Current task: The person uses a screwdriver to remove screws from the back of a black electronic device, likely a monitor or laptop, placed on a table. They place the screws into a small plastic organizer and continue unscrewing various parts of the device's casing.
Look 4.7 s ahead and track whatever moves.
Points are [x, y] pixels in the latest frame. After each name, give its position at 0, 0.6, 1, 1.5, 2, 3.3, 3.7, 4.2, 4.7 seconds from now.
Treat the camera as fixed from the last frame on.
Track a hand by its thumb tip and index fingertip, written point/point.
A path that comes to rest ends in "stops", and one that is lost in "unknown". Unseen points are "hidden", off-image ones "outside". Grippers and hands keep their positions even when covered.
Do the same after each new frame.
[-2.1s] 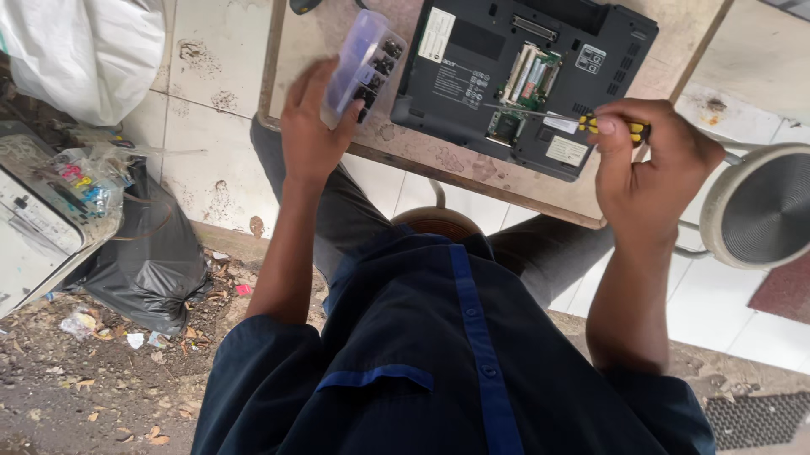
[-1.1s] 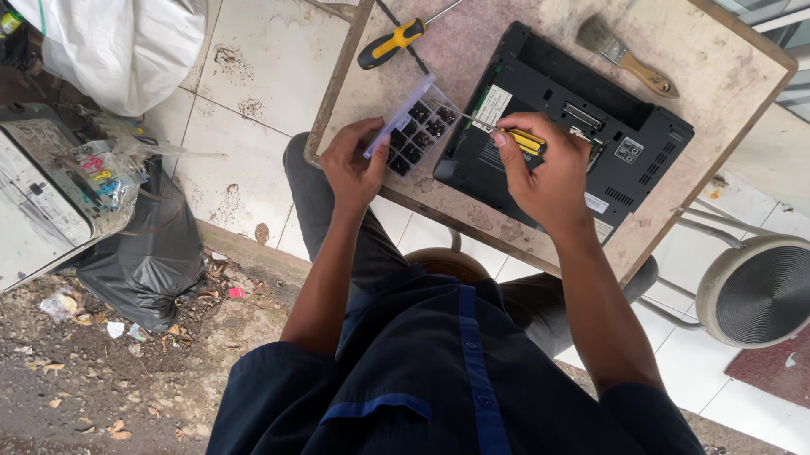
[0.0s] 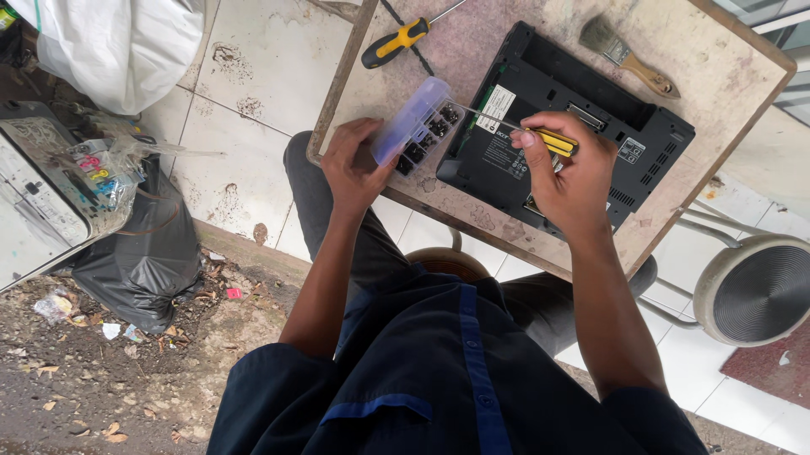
slim yellow-handled screwdriver: [524, 131] [516, 140] [525, 138] [589, 184] [601, 226] [613, 299] [585, 304] [586, 277] [556, 236]
left hand: [405, 145]/[379, 122] [410, 192]/[391, 199] [446, 201]/[448, 180] [468, 151]/[468, 137] [485, 170]/[480, 156] [480, 233]/[516, 239] [470, 252]/[503, 251] [494, 230]/[507, 216] [454, 191]/[466, 172]
right hand: [527, 130]/[523, 127] [516, 138]/[513, 134] [524, 137]/[521, 129] [614, 192]/[604, 182] [633, 235]/[621, 227] [604, 301]/[604, 289] [578, 313]/[571, 298] [583, 277]/[583, 273] [555, 236]/[555, 232]

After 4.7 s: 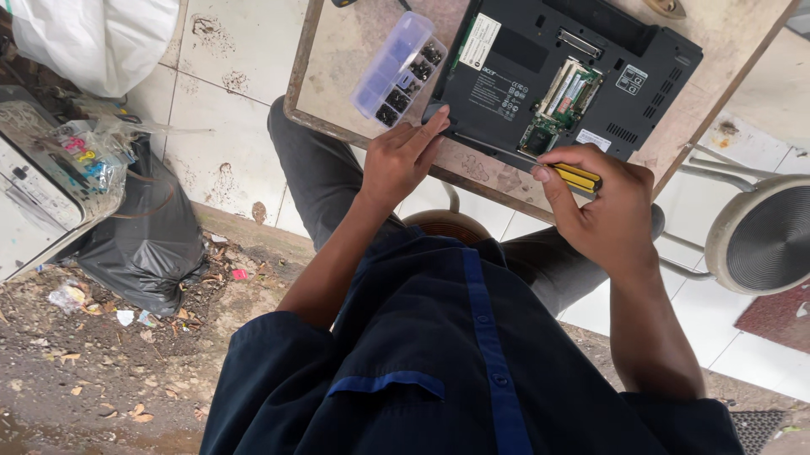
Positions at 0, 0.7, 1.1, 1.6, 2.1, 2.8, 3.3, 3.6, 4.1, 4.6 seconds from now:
slim yellow-handled screwdriver: [544, 166] [503, 162] [490, 133] [489, 126] [483, 142] [477, 132] [481, 146] [476, 143] [480, 161] hidden
left hand: [439, 136]/[449, 112] [440, 137]/[449, 112] [489, 135]/[487, 135] [467, 128]/[488, 120] [476, 131]/[484, 143] [467, 130]/[480, 147] [463, 139]/[457, 151] [465, 139]/[460, 150] [464, 142]/[479, 150] [458, 151]/[476, 154]
right hand: [543, 165]/[543, 161] [494, 164]/[497, 157] [466, 135]/[485, 131] [462, 136]/[478, 108] [479, 154]/[462, 138] [463, 132]/[464, 125] [482, 163]/[458, 141] [460, 158]/[453, 133] [476, 167]/[457, 156] [462, 161]/[466, 163]

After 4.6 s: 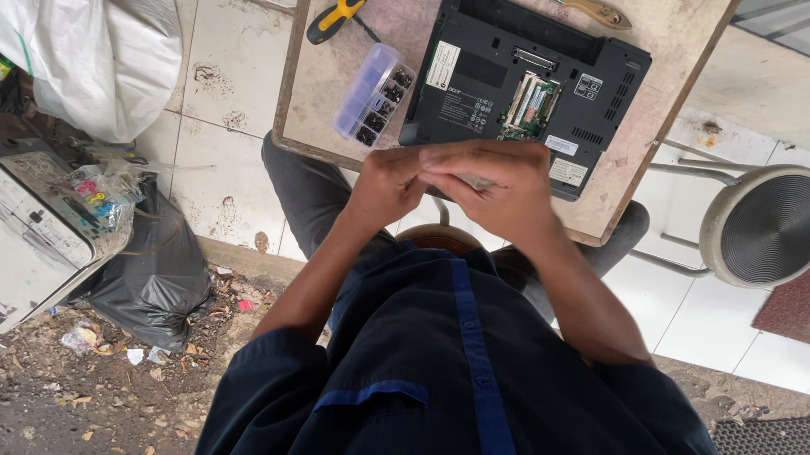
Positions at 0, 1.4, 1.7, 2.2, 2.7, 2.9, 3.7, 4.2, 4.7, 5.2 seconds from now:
slim yellow-handled screwdriver: hidden [437, 154] [444, 167] [446, 182] [448, 193] [451, 186] [448, 152] [444, 153] [443, 146] [441, 161]
left hand: [430, 163]/[446, 165] [436, 152]/[437, 162] [446, 155]/[439, 167] [446, 166]/[458, 158] [448, 179]/[458, 167] [455, 179]/[464, 166] [452, 151]/[453, 158] [447, 153]/[450, 161] [443, 146]/[444, 161] [443, 151]/[454, 160]
right hand: [424, 168]/[425, 168] [423, 153]/[434, 146] [439, 169]/[422, 168] [444, 185]/[435, 176] [443, 203]/[445, 184] [433, 185]/[459, 184] [433, 162]/[442, 146] [429, 152]/[443, 137] [444, 152]/[434, 139] [447, 168]/[428, 151]

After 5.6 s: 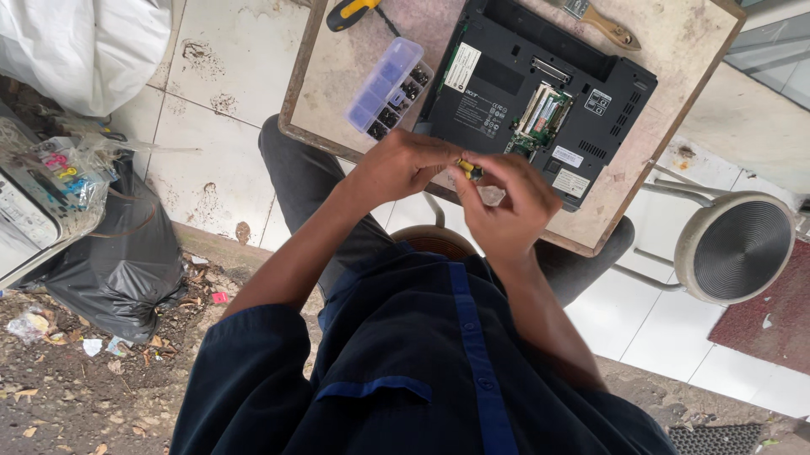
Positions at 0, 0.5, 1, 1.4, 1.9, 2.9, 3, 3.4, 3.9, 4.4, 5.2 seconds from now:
slim yellow-handled screwdriver: [466, 167] [518, 172] [474, 88] [460, 81] [462, 75] [478, 81] [478, 79] [489, 75] [500, 77] [542, 76] [557, 86]
translucent purple screw organizer: [390, 88] [390, 88] [384, 81] [384, 81] [385, 80] [389, 85] [389, 85] [386, 76] [382, 74] [375, 67] [383, 87]
left hand: [461, 159]/[476, 160] [404, 124]/[365, 76] [350, 85]/[354, 73] [363, 91]/[359, 76] [371, 96]/[359, 75] [429, 143]/[424, 117] [422, 124]/[416, 91] [405, 73]/[391, 48] [410, 59]/[407, 51] [423, 59]/[412, 39] [428, 52]/[426, 41]
right hand: [457, 167]/[470, 155] [507, 170]/[499, 162] [475, 88]/[464, 85] [454, 80]/[446, 75] [461, 74]/[450, 69] [484, 80]/[472, 76] [485, 82]/[472, 76] [499, 79]/[485, 75] [511, 81]/[496, 78] [551, 77]/[537, 76] [571, 89]/[559, 87]

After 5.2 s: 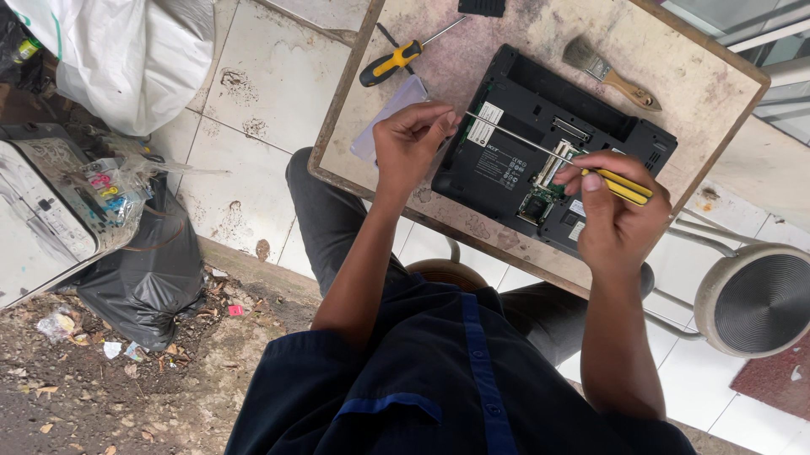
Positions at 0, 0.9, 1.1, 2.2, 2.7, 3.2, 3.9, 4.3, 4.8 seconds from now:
slim yellow-handled screwdriver: [575, 164] [642, 245] [637, 257] [629, 297] [626, 313] [627, 324] [638, 318] [642, 306] [689, 276]
black Acer laptop: [553, 152] [553, 152] [553, 152] [553, 152] [553, 152] [553, 152] [553, 152] [553, 152] [555, 174]
left hand: [453, 118]/[452, 107] [519, 173]/[534, 151] [521, 191]/[538, 167] [506, 220]/[558, 228] [524, 260]/[547, 240] [527, 264]/[552, 254] [553, 259]/[571, 244] [558, 253]/[573, 227] [538, 216]/[545, 182]
right hand: [589, 170]/[577, 164] [656, 249]/[637, 239] [651, 261]/[633, 254] [626, 292]/[616, 294] [635, 314]/[619, 311] [637, 330]/[624, 322] [660, 328]/[645, 318] [670, 320]/[659, 311] [723, 298]/[713, 293]

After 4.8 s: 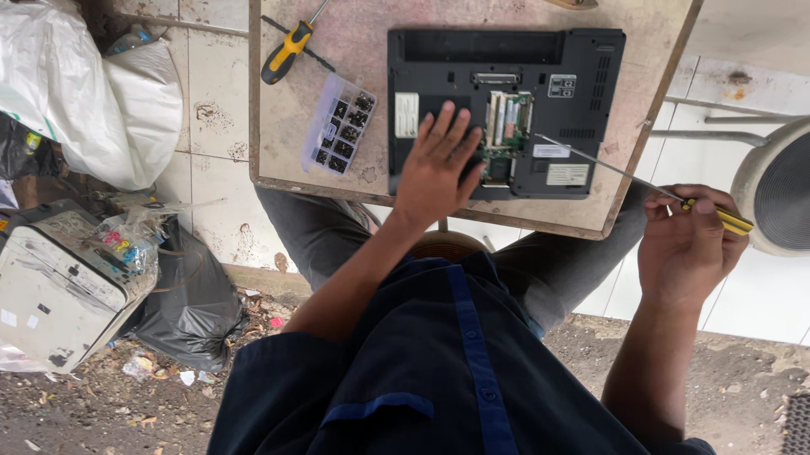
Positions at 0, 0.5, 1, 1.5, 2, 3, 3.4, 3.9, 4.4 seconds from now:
slim yellow-handled screwdriver: [658, 188] [605, 152] [504, 100] [468, 92] [454, 92] [427, 81] [429, 83] [410, 127] [399, 66]
black Acer laptop: [502, 115] [510, 123] [516, 122] [512, 120] [512, 118] [509, 118] [507, 118] [501, 115] [490, 129]
left hand: [486, 166]/[482, 128] [463, 169]/[456, 144] [454, 173]/[462, 147] [458, 174]/[466, 148] [457, 170]/[465, 146] [458, 168]/[466, 146] [456, 168]/[465, 148] [463, 169]/[466, 143] [407, 86]/[391, 59]
right hand: [699, 204]/[690, 200] [636, 160]/[626, 153] [518, 98]/[513, 98] [474, 88]/[472, 95] [456, 86]/[455, 95] [421, 75]/[421, 84] [422, 78]/[422, 88] [400, 138]/[397, 126] [372, 57]/[391, 72]

